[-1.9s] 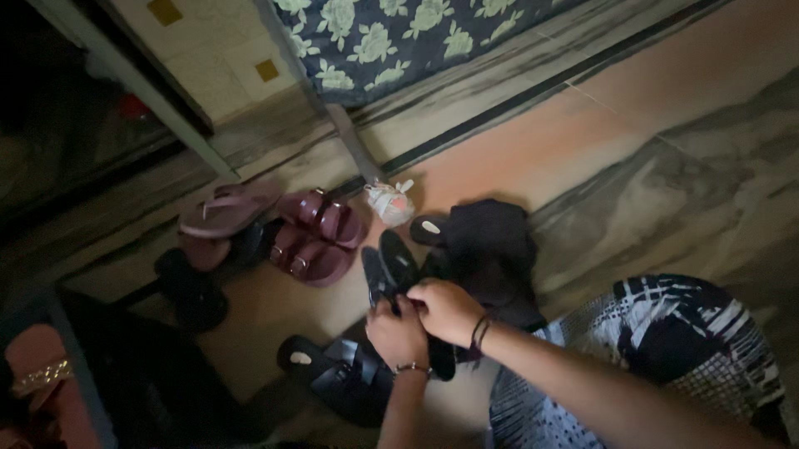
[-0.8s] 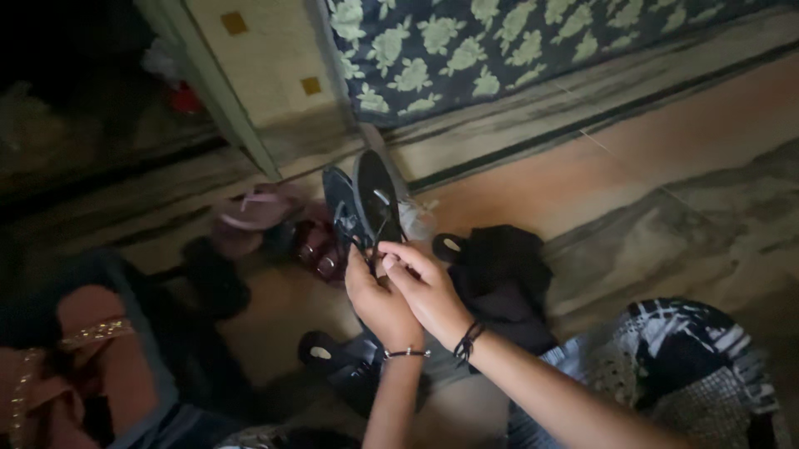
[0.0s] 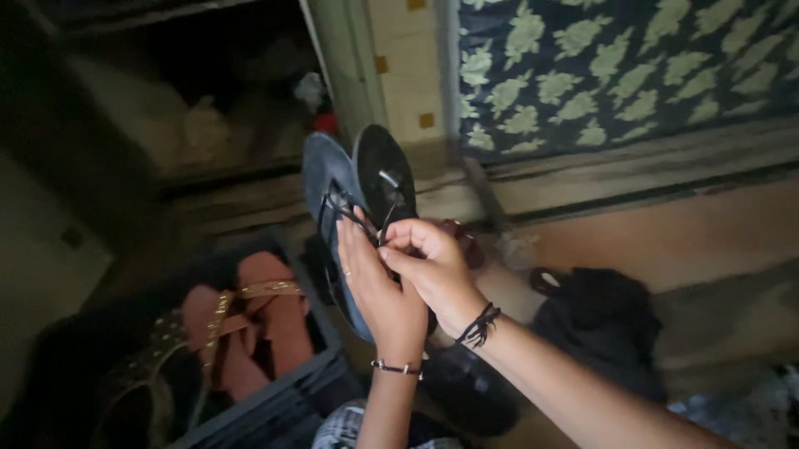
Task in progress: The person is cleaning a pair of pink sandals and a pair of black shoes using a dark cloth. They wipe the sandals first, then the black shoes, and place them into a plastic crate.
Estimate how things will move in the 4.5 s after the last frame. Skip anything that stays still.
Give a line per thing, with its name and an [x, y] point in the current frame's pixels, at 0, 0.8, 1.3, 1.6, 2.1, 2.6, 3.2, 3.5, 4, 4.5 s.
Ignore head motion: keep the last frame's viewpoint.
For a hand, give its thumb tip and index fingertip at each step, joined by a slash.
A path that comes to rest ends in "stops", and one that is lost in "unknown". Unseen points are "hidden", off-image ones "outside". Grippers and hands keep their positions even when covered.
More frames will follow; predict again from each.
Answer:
pair of black thong sandals: [365, 224] [164, 281] [85, 325] [72, 347] [86, 372] [85, 379] [114, 375] [115, 373] [127, 361] [160, 363]
left hand: [394, 248]/[354, 214] [198, 306]/[136, 268] [120, 348]/[59, 312] [114, 371]/[54, 337] [116, 396]/[65, 365] [118, 400]/[60, 368] [139, 390]/[91, 357] [149, 383]/[98, 356] [157, 377]/[113, 348] [175, 377]/[140, 350]
right hand: [384, 250]/[382, 240] [199, 301]/[200, 286] [124, 346]/[122, 330] [118, 369]/[114, 355] [123, 393]/[117, 378] [121, 397]/[118, 384] [146, 385]/[146, 380] [147, 383]/[148, 376] [143, 385]/[149, 370] [160, 380]/[172, 345]

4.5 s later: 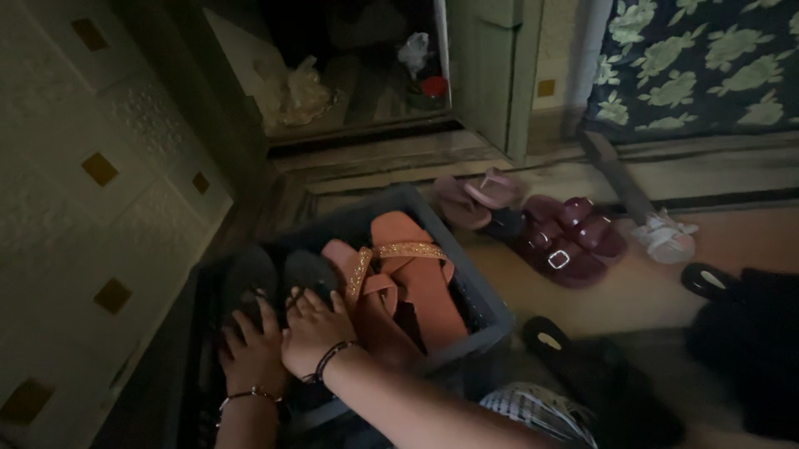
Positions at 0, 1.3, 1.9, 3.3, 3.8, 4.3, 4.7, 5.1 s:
pair of black thong sandals: [281, 312] [302, 321] [291, 320] [315, 350] [325, 352] [328, 351] [333, 341] [337, 345]
pink sandal with gold strap: [368, 299] [368, 299] [366, 292] [366, 288] [369, 279] [396, 276] stops
left hand: [289, 328]/[260, 297] [301, 343]/[276, 311] [290, 336]/[257, 324] [322, 329]/[321, 297] [331, 337]/[338, 303] [339, 320]/[344, 301] [345, 316]/[343, 300] [344, 309]/[341, 289]
right hand: [287, 329]/[293, 296] [316, 352]/[299, 315] [327, 315]/[324, 299] [355, 305]/[366, 292] [349, 303]/[347, 280] [363, 298]/[356, 268] [356, 306]/[352, 281] [355, 304]/[350, 289]

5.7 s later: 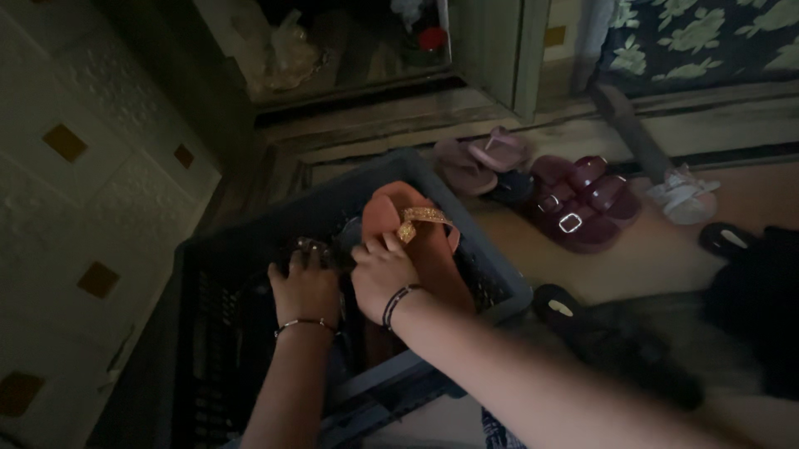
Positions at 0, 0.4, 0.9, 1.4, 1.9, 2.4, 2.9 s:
pink sandal with gold strap: [388, 251] [388, 249] [380, 261] [383, 264] [381, 268] [382, 266] [378, 261]
left hand: [330, 282]/[326, 254] [333, 268]/[333, 251] [349, 277]/[333, 235] [357, 281]/[341, 246] [351, 283]/[340, 249] [348, 286]/[341, 253] [341, 275]/[331, 244]
right hand: [363, 281]/[364, 277] [356, 289]/[356, 283] [353, 267]/[345, 241] [349, 258]/[350, 244] [350, 258]/[345, 237] [356, 263]/[345, 234] [350, 268]/[341, 237]

